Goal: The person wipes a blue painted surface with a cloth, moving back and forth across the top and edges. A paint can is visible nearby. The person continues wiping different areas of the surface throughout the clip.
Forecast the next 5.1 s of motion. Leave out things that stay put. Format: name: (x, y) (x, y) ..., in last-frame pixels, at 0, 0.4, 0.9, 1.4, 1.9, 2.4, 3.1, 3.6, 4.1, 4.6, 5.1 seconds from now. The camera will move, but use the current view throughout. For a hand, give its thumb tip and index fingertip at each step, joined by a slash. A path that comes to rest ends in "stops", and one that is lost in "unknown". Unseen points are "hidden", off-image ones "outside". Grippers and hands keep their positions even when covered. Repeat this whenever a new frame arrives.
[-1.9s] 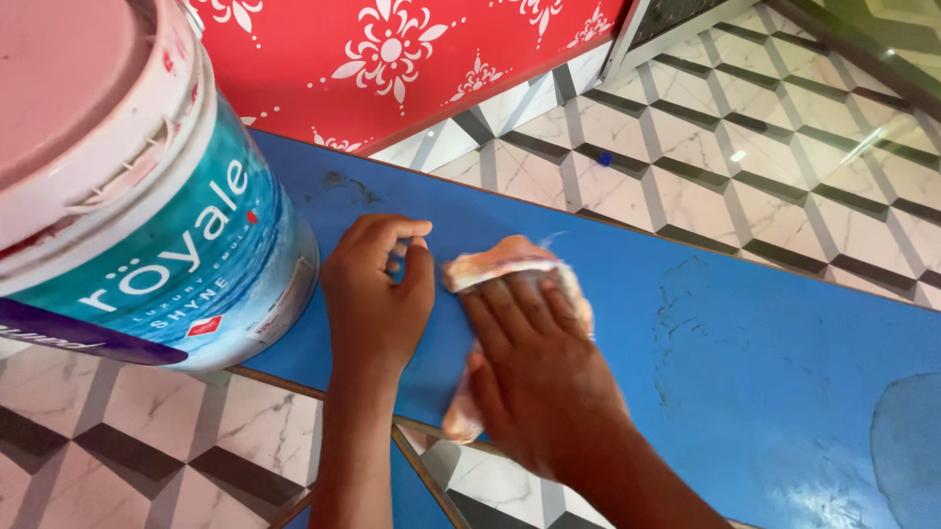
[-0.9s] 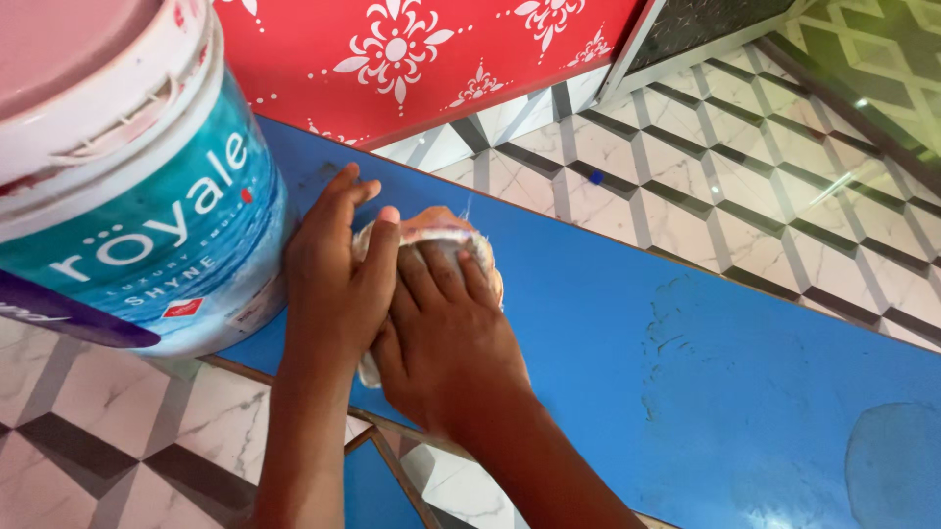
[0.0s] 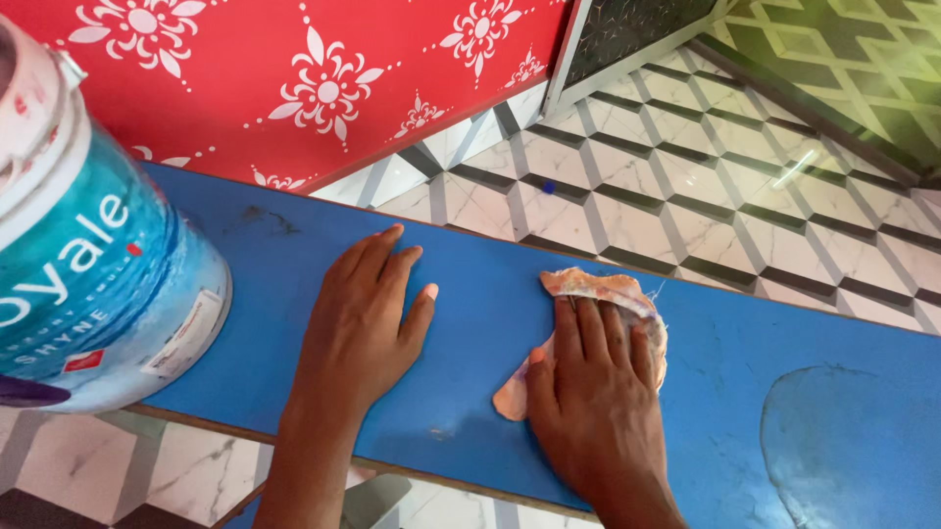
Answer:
peach and white cloth: (598, 313) (690, 307) outside outside outside outside (929, 349) outside outside outside outside
left hand: (426, 284)/(411, 245) (534, 305)/(515, 260) (541, 300)/(515, 282) (816, 397)/(794, 328) (812, 402)/(804, 331) (834, 403)/(821, 330) (820, 405)/(818, 327) (813, 395)/(812, 327) (825, 391)/(825, 322) stops
right hand: (538, 349)/(568, 290) (655, 352)/(662, 299) (934, 422)/outside outside outside outside (880, 371)/(898, 328) outside outside outside outside

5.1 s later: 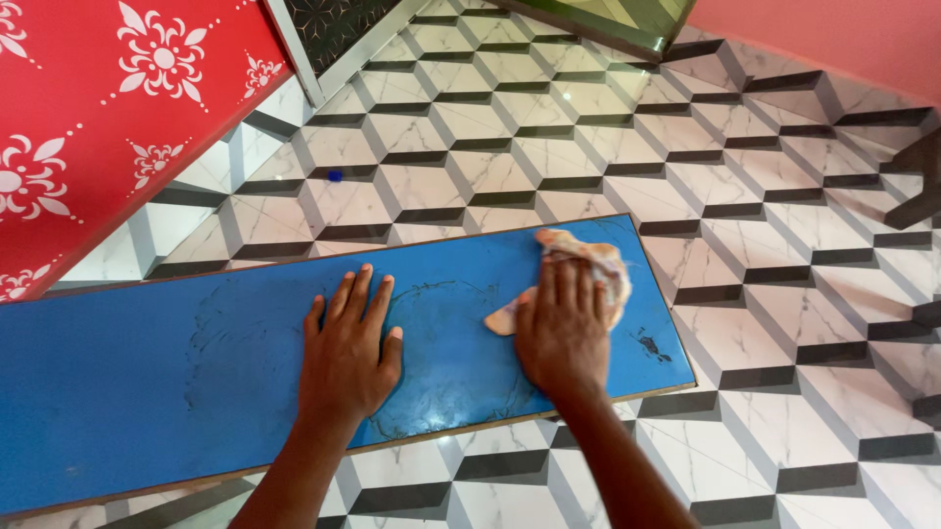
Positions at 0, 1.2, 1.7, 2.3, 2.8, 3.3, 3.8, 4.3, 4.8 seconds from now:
peach and white cloth: (581, 267) (583, 271) (582, 275) (557, 278) (635, 273) (514, 291) (639, 278) (458, 312) (509, 298)
right hand: (526, 294)/(555, 253) (532, 291)/(563, 257) (533, 304)/(562, 263) (500, 308)/(530, 267) (578, 296)/(610, 255) (465, 334)/(492, 284) (582, 301)/(612, 262) (419, 361)/(440, 308) (455, 335)/(492, 290)

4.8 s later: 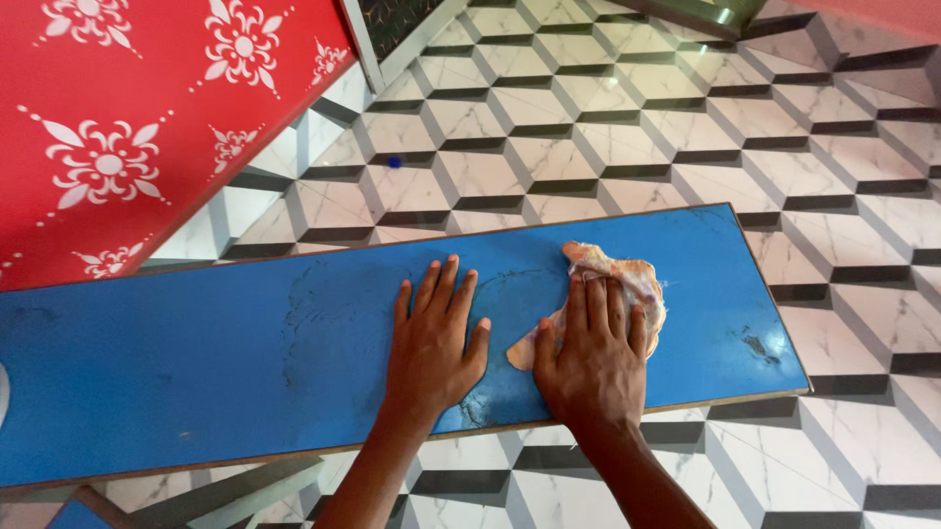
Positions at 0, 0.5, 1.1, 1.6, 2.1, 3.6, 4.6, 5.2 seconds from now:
peach and white cloth: (607, 287) (578, 292) (442, 281) (546, 274) (413, 288) (379, 313) (357, 287) (428, 287)
left hand: (483, 324)/(468, 273) (440, 341)/(445, 301) (387, 328)/(390, 326) (383, 323)/(387, 312) (364, 310)/(362, 311) (313, 347)/(320, 351) (259, 303)/(259, 309) (275, 319)/(278, 317)
right hand: (547, 326)/(586, 278) (532, 319)/(559, 274) (410, 341)/(419, 282) (503, 295)/(536, 257) (381, 347)/(394, 290) (335, 354)/(364, 300) (315, 329)/(342, 279) (389, 319)/(416, 278)

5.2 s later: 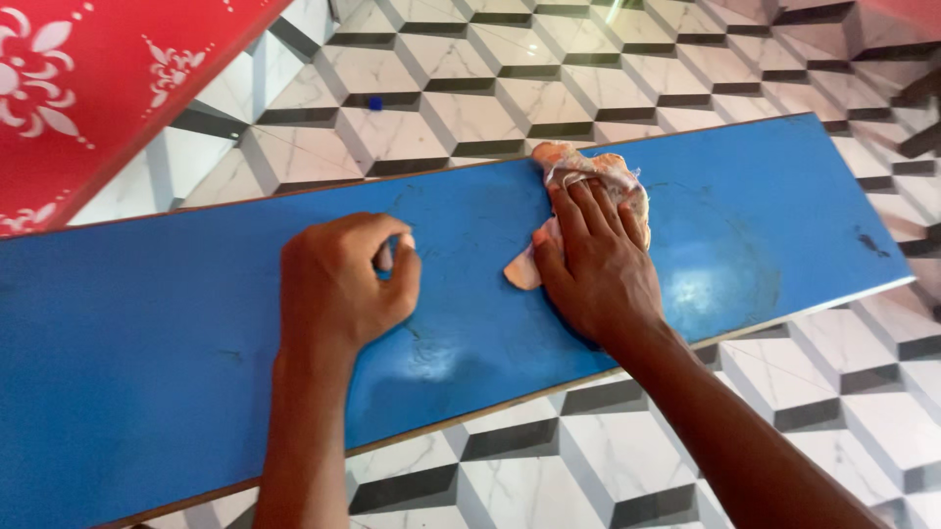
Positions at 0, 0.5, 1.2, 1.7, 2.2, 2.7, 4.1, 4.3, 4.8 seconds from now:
peach and white cloth: (590, 193) (491, 227) (646, 203) (530, 229) (757, 202) (758, 192) (630, 149) (641, 156) (838, 152)
left hand: (406, 238)/(404, 237) (456, 231)/(455, 226) (465, 231)/(465, 221) (464, 236)/(451, 188) (477, 231)/(454, 164) (527, 236)/(481, 178) (621, 271)/(587, 191) (620, 270)/(587, 192) (611, 263)/(568, 192)
right hand: (540, 235)/(560, 187) (441, 302)/(456, 233) (585, 231)/(622, 187) (499, 291)/(501, 230) (693, 235)/(725, 189) (688, 235)/(724, 183) (592, 200)/(589, 149) (604, 208)/(603, 152) (785, 180)/(799, 140)

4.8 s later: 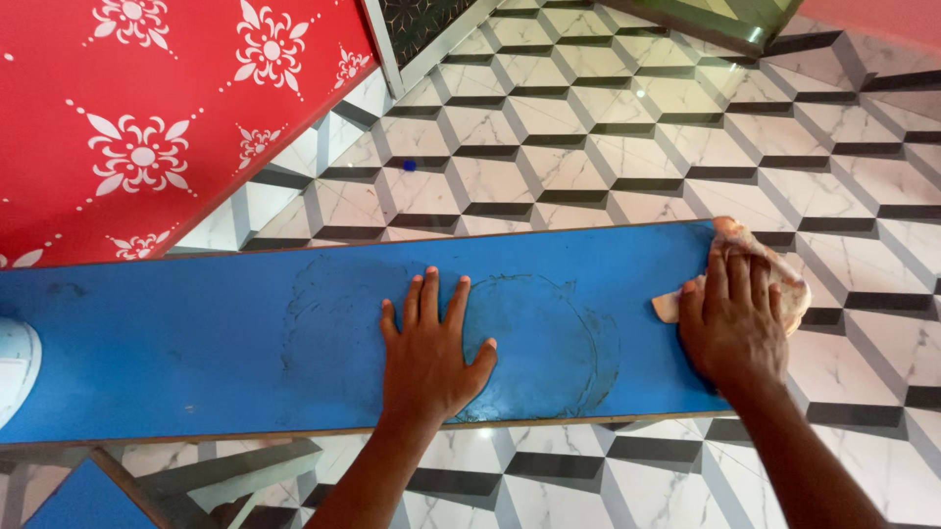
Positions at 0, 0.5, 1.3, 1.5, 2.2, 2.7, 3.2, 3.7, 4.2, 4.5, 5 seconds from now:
peach and white cloth: (747, 267) (556, 306) (634, 303) (635, 296) (528, 254) (539, 232) (711, 278) (446, 296) (560, 268) (687, 270) (704, 274)
left hand: (487, 344)/(459, 280) (493, 346)/(475, 281) (491, 346)/(470, 279) (426, 350)/(430, 291) (397, 347)/(393, 276) (401, 344)/(383, 275) (398, 351)/(382, 283) (392, 345)/(390, 282) (388, 342)/(383, 283) stops
right hand: (688, 289)/(718, 250) (521, 352)/(533, 303) (571, 335)/(605, 285) (571, 337)/(602, 289) (471, 288)/(505, 244) (493, 267)/(507, 224) (653, 288)/(693, 257) (400, 335)/(413, 289) (507, 298)/(532, 255) (625, 286)/(659, 250) (643, 284)/(680, 254)

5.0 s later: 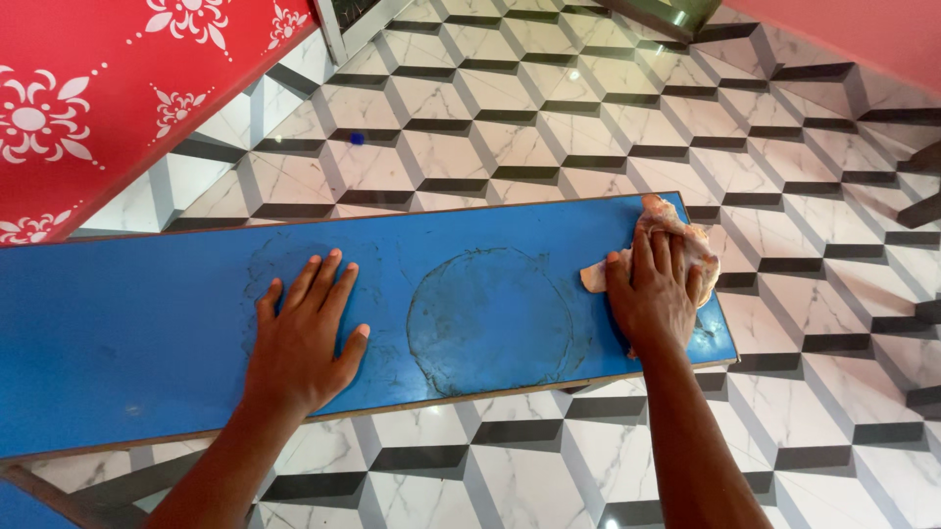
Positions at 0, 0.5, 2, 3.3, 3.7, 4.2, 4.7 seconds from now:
peach and white cloth: (669, 242) (597, 237) (571, 237) (576, 239) (641, 256) (439, 276) (645, 247)
right hand: (613, 255)/(645, 224) (542, 257)/(572, 220) (514, 268)/(541, 227) (534, 274)/(542, 227) (584, 272)/(613, 237) (398, 333)/(403, 278) (597, 275)/(618, 235)

